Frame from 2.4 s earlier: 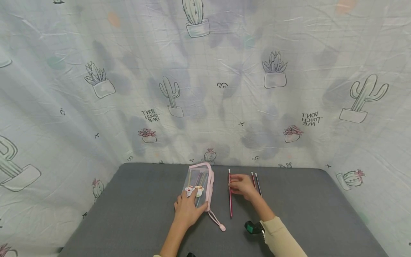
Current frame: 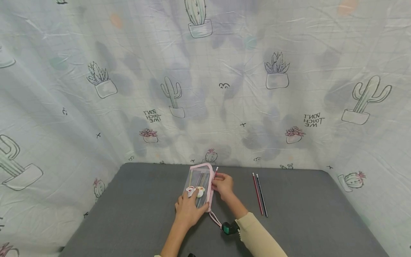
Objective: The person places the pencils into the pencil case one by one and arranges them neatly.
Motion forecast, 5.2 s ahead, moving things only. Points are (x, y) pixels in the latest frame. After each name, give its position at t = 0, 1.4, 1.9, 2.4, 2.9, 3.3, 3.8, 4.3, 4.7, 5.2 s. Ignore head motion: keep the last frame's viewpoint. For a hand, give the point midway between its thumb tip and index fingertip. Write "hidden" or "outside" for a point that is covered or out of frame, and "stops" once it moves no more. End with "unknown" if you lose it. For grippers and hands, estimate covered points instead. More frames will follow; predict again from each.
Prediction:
red pencil: (258, 193) (258, 193) (258, 193) (258, 193) (258, 193) (258, 195) (253, 195) (252, 195) stops
right hand: (212, 179) (219, 179) (232, 178) (243, 179) (252, 180) (252, 181) (248, 185) stops

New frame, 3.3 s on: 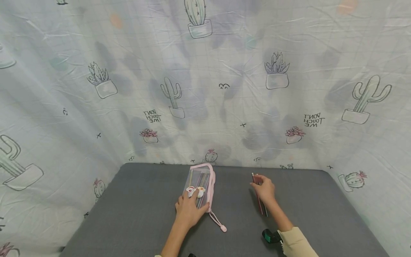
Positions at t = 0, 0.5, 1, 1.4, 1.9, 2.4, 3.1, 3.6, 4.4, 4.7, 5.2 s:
red pencil: (258, 195) (253, 195) (251, 194) (250, 195) (249, 194) (245, 194) (236, 193) (229, 192) (220, 189) (219, 187) (217, 184)
right hand: (253, 181) (248, 186) (246, 189) (246, 189) (245, 187) (243, 186) (233, 185) (227, 182) (218, 179) stops

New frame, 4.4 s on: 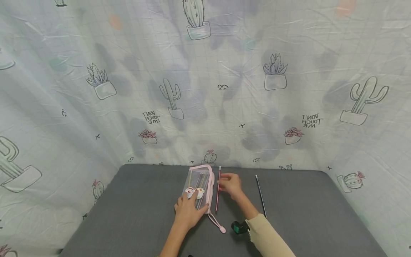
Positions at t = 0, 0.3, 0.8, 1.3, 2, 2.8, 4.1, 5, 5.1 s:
red pencil: (218, 190) (217, 188) (215, 187) (209, 188) (204, 192) hidden hidden hidden hidden
right hand: (217, 180) (216, 179) (216, 178) (210, 179) (205, 180) (213, 181) (244, 179) (255, 182) (256, 183)

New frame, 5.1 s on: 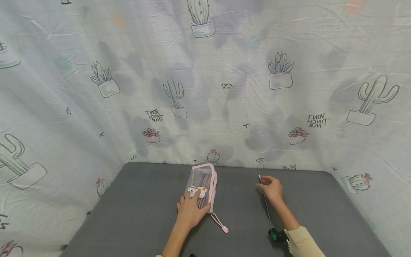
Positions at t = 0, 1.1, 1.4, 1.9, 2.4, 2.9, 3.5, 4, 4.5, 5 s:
dark blue pencil: (265, 197) (263, 198) (263, 197) (260, 195) (255, 193) (249, 192) (239, 191) (231, 192) (224, 191) (219, 190)
right hand: (260, 183) (262, 190) (262, 189) (258, 186) (252, 184) (246, 184) (236, 182) (229, 182) (222, 181) (217, 180)

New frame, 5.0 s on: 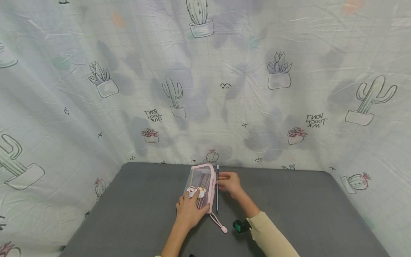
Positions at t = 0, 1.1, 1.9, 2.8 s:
right hand: (216, 180) (211, 179) (206, 180) unknown

